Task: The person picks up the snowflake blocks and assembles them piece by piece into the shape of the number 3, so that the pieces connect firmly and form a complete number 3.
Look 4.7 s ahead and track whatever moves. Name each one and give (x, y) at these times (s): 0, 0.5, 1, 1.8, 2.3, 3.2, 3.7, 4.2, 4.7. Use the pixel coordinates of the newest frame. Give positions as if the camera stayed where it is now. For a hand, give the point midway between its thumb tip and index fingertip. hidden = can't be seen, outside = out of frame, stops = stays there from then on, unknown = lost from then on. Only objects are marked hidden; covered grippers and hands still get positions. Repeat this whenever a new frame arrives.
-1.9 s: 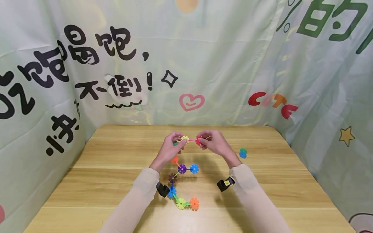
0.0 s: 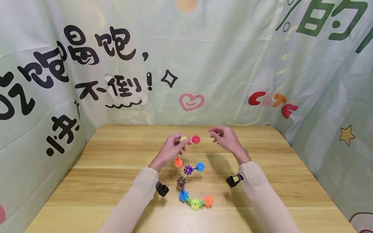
blue snowflake block: (243, 155) (243, 155) (241, 153) (209, 141) (202, 141) (201, 141) (198, 139) stops
right hand: (213, 133) (241, 150) (242, 155) (212, 144) (205, 145) (208, 144) (239, 144) (245, 153) (242, 151)

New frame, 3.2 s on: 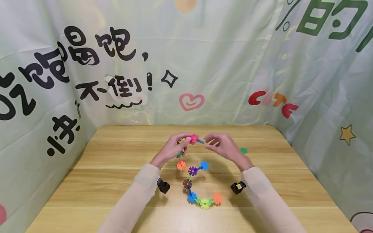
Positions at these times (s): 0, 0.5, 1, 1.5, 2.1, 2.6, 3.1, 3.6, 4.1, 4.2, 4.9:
multicolored snowflake block assembly: (192, 172) (191, 171) (190, 171) (191, 172) (192, 172) (192, 172) (192, 171) (194, 173) (195, 173) (194, 172) (189, 148)
blue snowflake block: (200, 141) (198, 139) (197, 140) (197, 140) (197, 140) (199, 140) (199, 140) (198, 140) (197, 141) (197, 140) (178, 118)
green snowflake block: (244, 150) (242, 150) (241, 151) (239, 151) (214, 144) (205, 143) (204, 144) (203, 143) (202, 143) (202, 142) (184, 117)
red snowflake block: (194, 138) (192, 137) (190, 137) (191, 138) (192, 138) (192, 138) (192, 138) (192, 138) (191, 139) (191, 139) (172, 120)
left hand: (195, 137) (193, 136) (191, 137) (192, 137) (192, 137) (193, 137) (192, 137) (194, 138) (194, 141) (192, 138) (172, 118)
right hand: (208, 144) (239, 144) (246, 153) (243, 151) (217, 142) (208, 142) (206, 142) (206, 142) (205, 140) (206, 139) (193, 157)

